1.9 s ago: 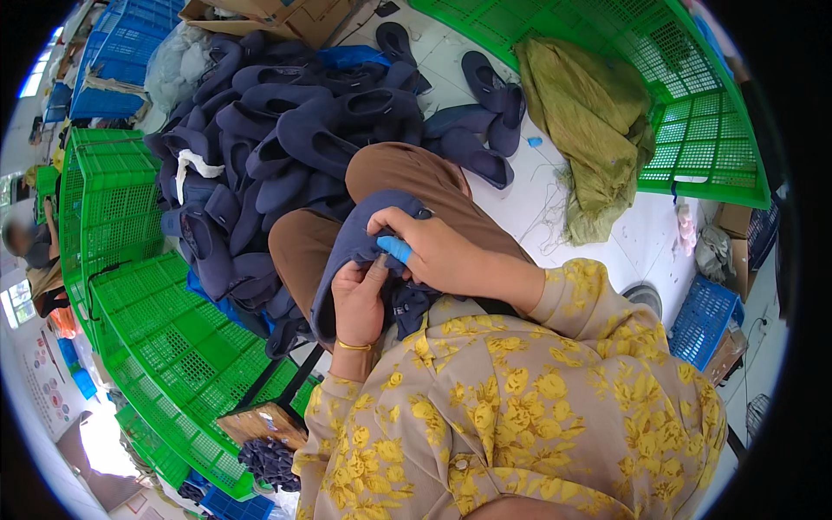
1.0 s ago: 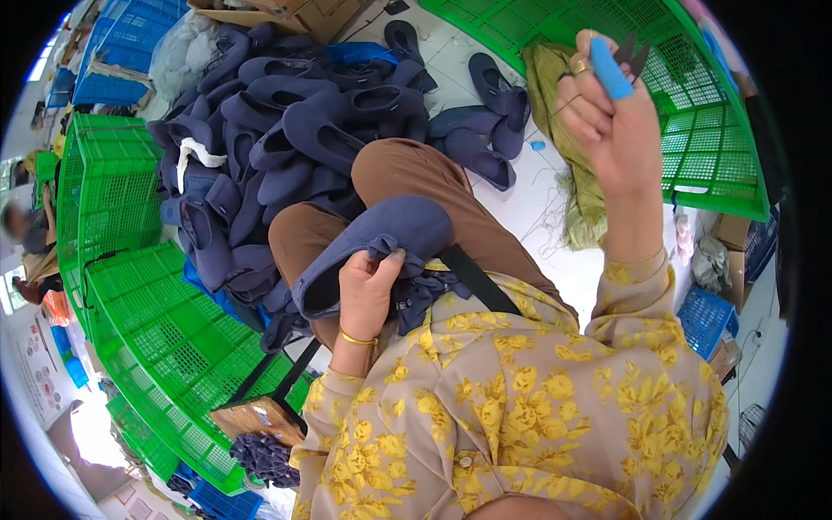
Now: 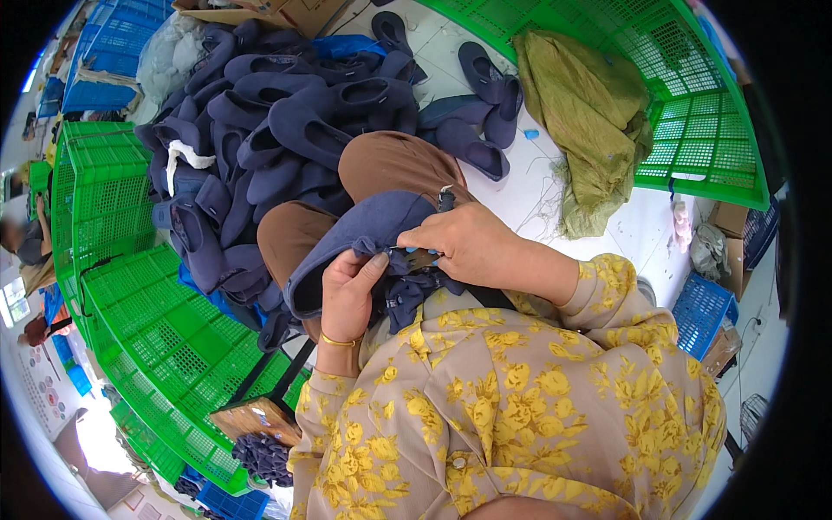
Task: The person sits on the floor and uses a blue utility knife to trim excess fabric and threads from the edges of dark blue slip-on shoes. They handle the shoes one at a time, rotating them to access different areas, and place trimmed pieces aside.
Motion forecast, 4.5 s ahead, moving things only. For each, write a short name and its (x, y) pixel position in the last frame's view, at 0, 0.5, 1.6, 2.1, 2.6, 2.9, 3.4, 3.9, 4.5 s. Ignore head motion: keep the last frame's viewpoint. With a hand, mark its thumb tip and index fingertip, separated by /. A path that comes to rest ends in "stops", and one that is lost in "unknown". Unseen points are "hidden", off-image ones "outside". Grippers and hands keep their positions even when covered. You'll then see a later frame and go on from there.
black thread snips: (422, 257) (420, 248) (411, 237) (415, 230) (414, 226) (407, 226) (392, 222) (388, 218) (373, 268)
right hand: (433, 250)/(405, 243) (426, 258)/(410, 243) (427, 237)/(414, 232) (431, 225)/(402, 228) (430, 223)/(399, 227) (422, 223)/(400, 226) (393, 235)/(394, 205) (384, 233)/(364, 213) (387, 256)/(379, 256)

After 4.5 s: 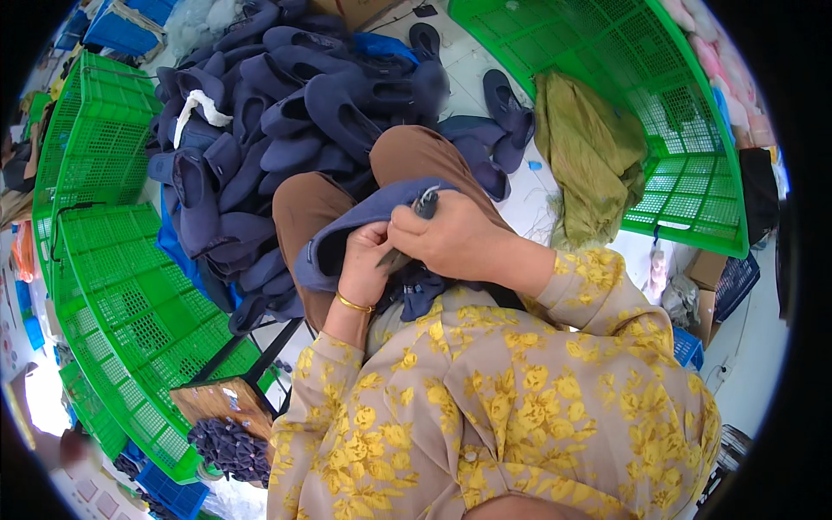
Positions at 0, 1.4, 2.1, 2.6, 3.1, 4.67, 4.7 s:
navy slip-on shoe with bow: (361, 224) (305, 255) (312, 250) (311, 249) (313, 247) (319, 240) (319, 240)
black thread snips: (400, 250) (415, 181) (375, 276) (377, 279) (379, 281) (364, 300) (364, 301)
left hand: (407, 233)/(413, 228) (345, 305)/(331, 291) (353, 310)/(343, 303) (352, 309)/(343, 302) (355, 309)/(344, 302) (357, 308)/(350, 298) (357, 309)/(349, 297)
right hand: (416, 241)/(411, 238) (386, 210)/(381, 210) (378, 281)/(365, 283) (384, 283)/(365, 282) (391, 281)/(368, 281) (378, 301)/(353, 291) (377, 304)/(350, 294)

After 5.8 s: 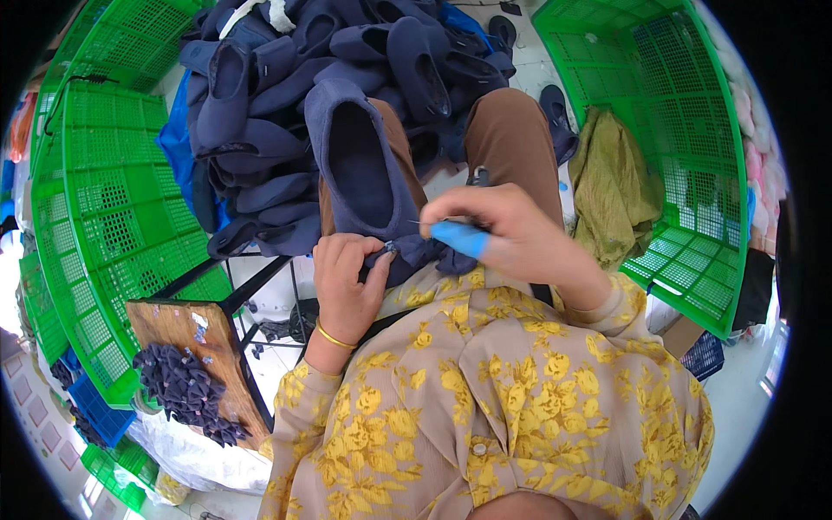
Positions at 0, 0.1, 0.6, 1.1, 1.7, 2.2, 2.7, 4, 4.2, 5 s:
black thread snips: (462, 221) (433, 240) (418, 246) (411, 242) (404, 240) (380, 250) (422, 154) (420, 253) (419, 253) (397, 254)
sewing needle with thread: (416, 222) (399, 235) (400, 242) hidden hidden hidden hidden (397, 249) (397, 249) hidden
right hand: (443, 235)/(430, 228) (431, 242)/(417, 233) (432, 252)/(422, 245) (427, 238)/(401, 234) (420, 233)/(392, 236) (399, 249)/(371, 246) (385, 174)/(381, 168) (432, 260)/(414, 251) (430, 260)/(418, 251) (411, 257)/(407, 250)

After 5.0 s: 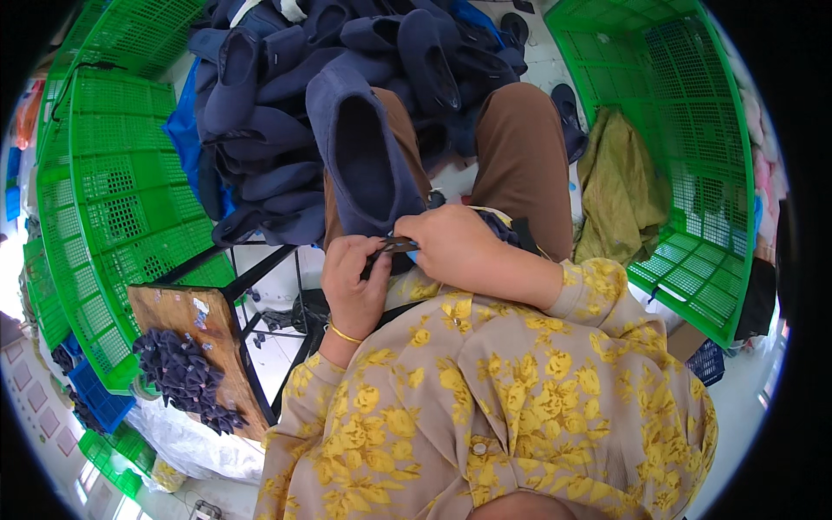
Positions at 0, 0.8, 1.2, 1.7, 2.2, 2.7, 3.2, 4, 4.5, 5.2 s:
navy slip-on shoe with bow: (364, 161) (367, 162) (365, 163) (366, 162) (366, 162) (364, 164) (357, 162) (360, 159) (351, 155) (347, 143)
black thread snips: (402, 244) (418, 258) (413, 256) (416, 262) (421, 264) (420, 263) (405, 236) (384, 229) (398, 157) (348, 212)
left hand: (383, 254)/(380, 246) (388, 258)/(381, 247) (388, 259)/(381, 248) (391, 260)/(380, 249) (392, 263)/(381, 254) (389, 262)/(379, 251) (392, 264)/(386, 250) (388, 265)/(392, 259) (388, 256)/(386, 246) (390, 254)/(393, 242)
right hand: (416, 249)/(412, 241) (433, 262)/(411, 242) (425, 262)/(410, 238) (430, 263)/(412, 243) (439, 270)/(410, 247) (440, 263)/(408, 242) (411, 247)/(391, 219) (403, 236)/(388, 232) (363, 189)/(356, 175) (345, 215)/(331, 213)

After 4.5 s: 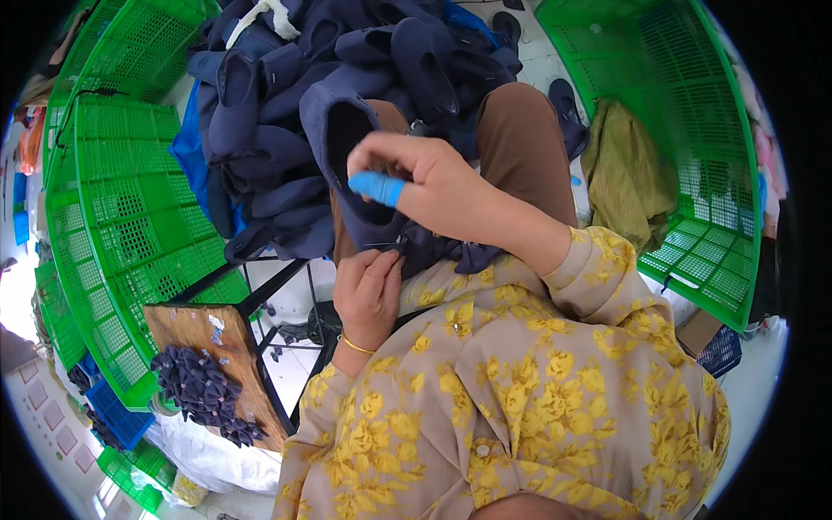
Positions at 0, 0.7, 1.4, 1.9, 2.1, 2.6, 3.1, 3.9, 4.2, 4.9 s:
navy slip-on shoe with bow: (354, 166) (349, 155) (375, 168) (373, 170) (374, 171) (372, 171) (376, 170) (435, 165) (440, 184) (437, 191)
black thread snips: (397, 166) (353, 223) (518, 210) (427, 262) (456, 244) (456, 221) (466, 199) (518, 180) (531, 216) (566, 258)
left hand: (397, 264)/(393, 253) (399, 261)/(401, 249) (410, 260)/(405, 248) (390, 255)/(389, 244) (379, 245)/(380, 234) (400, 245)/(389, 215) (402, 241)/(394, 208) (446, 179)/(433, 173) (422, 139)/(413, 143) (424, 140)/(428, 144)
right hand: (365, 200)/(357, 187) (350, 226)/(336, 225) (482, 258)/(468, 248) (449, 257)/(412, 248) (454, 246)/(425, 242) (441, 241)/(430, 229) (449, 217)/(438, 210) (495, 189)/(489, 175) (509, 222)/(507, 216) (541, 265)/(538, 259)

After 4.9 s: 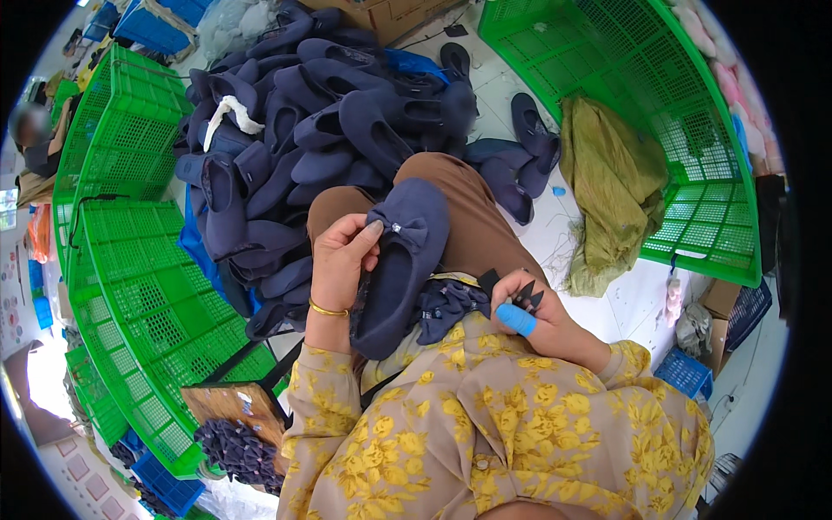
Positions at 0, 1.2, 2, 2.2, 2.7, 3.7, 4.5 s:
black thread snips: (523, 299) (438, 227) (439, 253) (435, 251) (444, 224) (434, 213) (511, 246)
left hand: (376, 222)/(381, 224) (400, 229)/(398, 224) (398, 244)/(405, 233) (401, 245)/(411, 234) (404, 254)/(387, 251) (416, 284)/(410, 281) (393, 215)/(389, 213)
right hand: (498, 312)/(495, 306) (424, 237)/(426, 225) (442, 246)/(428, 229) (443, 247)/(431, 228) (436, 230)/(434, 212) (424, 222)/(431, 213) (488, 252)/(484, 253)

